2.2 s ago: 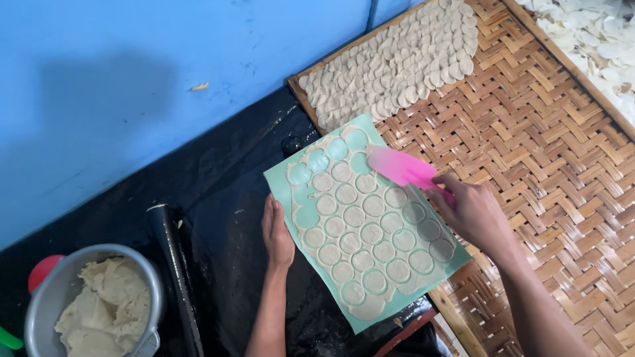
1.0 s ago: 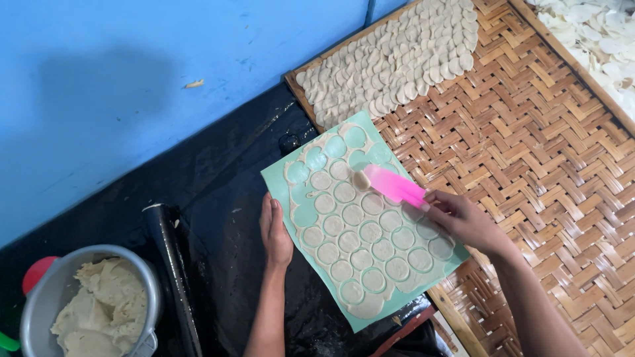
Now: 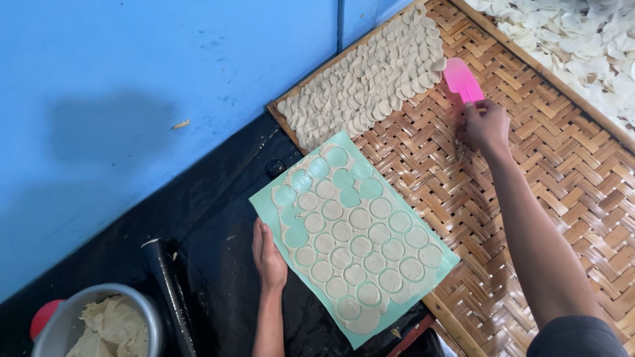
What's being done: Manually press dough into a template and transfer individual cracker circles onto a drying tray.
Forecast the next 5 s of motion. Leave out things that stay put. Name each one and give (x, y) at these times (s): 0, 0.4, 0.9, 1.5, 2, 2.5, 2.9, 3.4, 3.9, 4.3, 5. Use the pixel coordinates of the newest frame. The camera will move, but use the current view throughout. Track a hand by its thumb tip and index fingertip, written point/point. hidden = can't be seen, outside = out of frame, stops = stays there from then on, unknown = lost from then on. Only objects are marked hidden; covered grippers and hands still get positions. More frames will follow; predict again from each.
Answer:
mint green template sheet: (353, 238) (352, 238) (346, 242) (346, 242) (352, 224) (369, 229) (369, 231) (369, 231) (371, 222) (376, 229) (375, 229)
pink spatula: (465, 84) (455, 90) (419, 205) (412, 210) (413, 198) (471, 91) (462, 84) (460, 104) (392, 198) (376, 204) (377, 197)
dough circle: (439, 64) (436, 69) (432, 76) (432, 76) (432, 76) (432, 76) hidden hidden hidden hidden hidden
dough circle: (381, 208) (381, 208) (381, 208) (381, 208) (380, 193) (446, 72) (436, 69) (432, 74) (427, 81) stops
left hand: (262, 224)/(271, 206) (260, 225)/(268, 207) (256, 232)/(265, 213) (251, 233)/(263, 217) (268, 228)/(279, 214) (282, 235)/(292, 222) (284, 235)/(295, 227) (285, 235)/(302, 227) (297, 253)/(312, 236) (299, 258)/(311, 241) (298, 258)/(311, 243)
right hand: (467, 104)/(473, 107) (468, 119)/(477, 110) (444, 224)/(449, 212) (440, 227)/(440, 217) (443, 218)/(437, 219) (475, 114)/(474, 119) (469, 101)/(473, 104) (474, 127)/(480, 120) (414, 226)/(418, 214) (395, 228)/(401, 217) (396, 216)/(401, 208)

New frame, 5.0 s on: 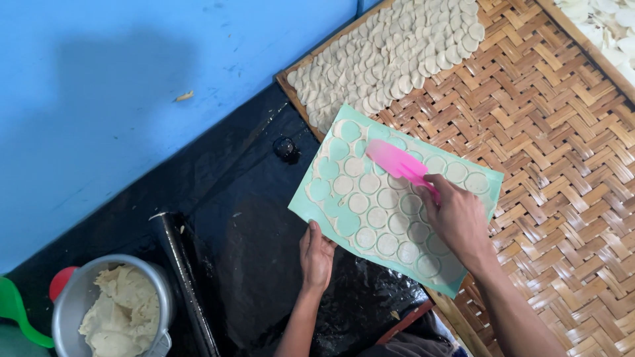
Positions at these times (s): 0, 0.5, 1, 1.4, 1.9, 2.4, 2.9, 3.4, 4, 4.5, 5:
pink spatula: (401, 166) (400, 173) (396, 159) (390, 162) (399, 167) (396, 167) (391, 169) (477, 87) (519, 36) (473, 141) (468, 164)
dough circle: (354, 167) (354, 167) (354, 167) (354, 167) (354, 167) (354, 167) (351, 168) (453, 62) (490, 16) (485, 16) (485, 16)
right hand: (420, 188)/(426, 179) (420, 198)/(426, 187) (416, 184)/(422, 174) (413, 182)/(415, 173) (418, 190)/(424, 178) (421, 189)/(422, 175) (421, 191)/(416, 184) (486, 121)/(481, 122) (522, 59)/(527, 62) (494, 169)/(500, 156) (493, 181)/(499, 174)

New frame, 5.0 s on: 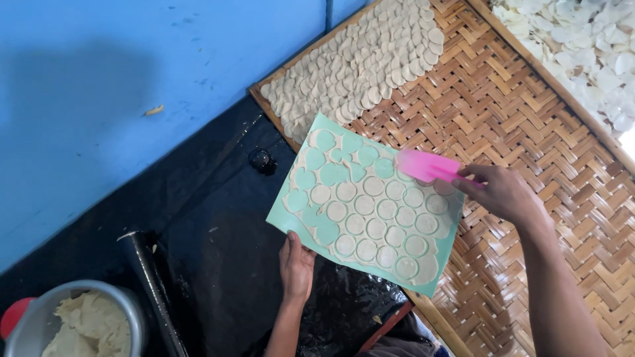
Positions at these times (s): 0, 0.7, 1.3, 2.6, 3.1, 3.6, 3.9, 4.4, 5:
mint green template sheet: (366, 204) (371, 204) (372, 202) (334, 165) (348, 209) (326, 205) (329, 204) stops
pink spatula: (434, 169) (348, 168) (368, 164) (439, 199) (436, 194) (365, 212) (366, 215) (366, 218) (364, 220)
left hand: (291, 233)/(304, 216) (293, 233)/(307, 216) (293, 232)/(309, 216) (337, 276)/(336, 249) (297, 229)/(300, 208) (302, 235)/(295, 218) stops
right hand: (457, 182)/(461, 176) (388, 188)/(372, 171) (396, 192)/(389, 171) (375, 240)/(378, 249) (429, 231)/(428, 214) (393, 242)/(393, 226) (391, 245)/(392, 231) stops

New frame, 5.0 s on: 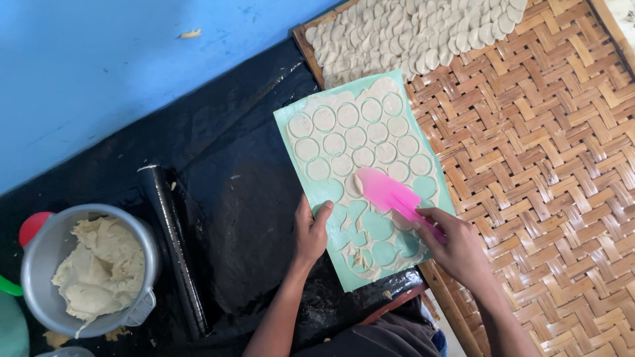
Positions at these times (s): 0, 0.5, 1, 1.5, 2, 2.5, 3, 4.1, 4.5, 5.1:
mint green template sheet: (363, 178) (359, 201) (341, 235) (337, 245) (309, 243) (298, 234) (297, 236) (309, 251) (315, 251) (300, 248)
pink spatula: (395, 197) (391, 204) (407, 141) (378, 110) (372, 121) (260, 186) (248, 187) (382, 122) (387, 118) (335, 159)
dough circle: (357, 184) (358, 191) (372, 126) (345, 97) (342, 107) stops
dough circle: (301, 125) (301, 125) (301, 125) (301, 125) (301, 125) (301, 125) (301, 125) (340, 104) (349, 101) (345, 101)
left hand: (329, 204)/(324, 185) (319, 220)/(319, 199) (296, 247)/(296, 226) (288, 256)/(292, 236) (263, 259)/(259, 236) (252, 253)/(241, 238) (251, 256)/(239, 241) (259, 271)/(257, 250) (263, 271)/(263, 252) (249, 258)/(243, 240)
right hand: (417, 225)/(419, 213) (420, 233)/(413, 235) (420, 171)/(427, 164) (395, 131)/(400, 128) (395, 154)/(397, 139) (290, 207)/(290, 190) (278, 208)/(278, 191) (398, 153)/(404, 146) (401, 146)/(408, 140) (361, 189)/(364, 173)

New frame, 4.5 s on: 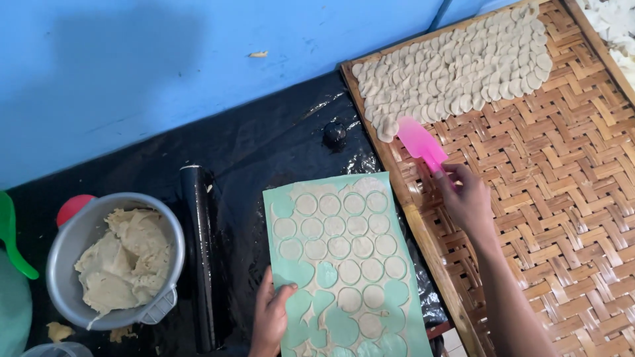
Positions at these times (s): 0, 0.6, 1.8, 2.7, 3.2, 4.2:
mint green template sheet: (344, 270) (329, 266) stops
pink spatula: (424, 146) (376, 180) (365, 196) (432, 144) (370, 185) (342, 201)
dough circle: (354, 203) (354, 203) (328, 189) (394, 125) stops
dough circle: (330, 204) (330, 204) (330, 204) (330, 204) (330, 204) (298, 195)
left hand: (292, 285)/(292, 266) (279, 271)/(274, 252) stops
right hand: (437, 173)/(443, 168) (401, 211)/(403, 195) (394, 223)/(393, 215) (443, 172)/(449, 166) (396, 214)/(398, 198) (369, 225)/(372, 215)

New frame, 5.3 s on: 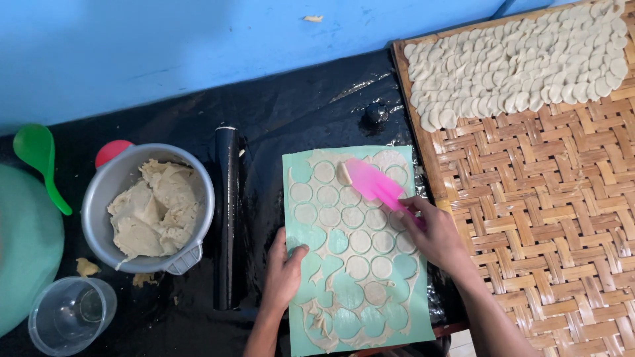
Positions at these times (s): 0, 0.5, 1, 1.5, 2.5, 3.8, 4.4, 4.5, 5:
pink spatula: (378, 186) (375, 185) (385, 173) (316, 153) (402, 159) (424, 184) (417, 186) (419, 186) (488, 148)
dough circle: (396, 175) (396, 175) (396, 175) (396, 175) (396, 175) (396, 175) (384, 175) (387, 174) (463, 123)
right hand: (399, 214)/(404, 205) (400, 215)/(404, 205) (405, 207)/(411, 194) (338, 182)/(347, 170) (424, 190)/(429, 179) (451, 215)/(454, 198) (444, 216)/(441, 211) (448, 216)/(442, 210) (501, 186)/(498, 181)

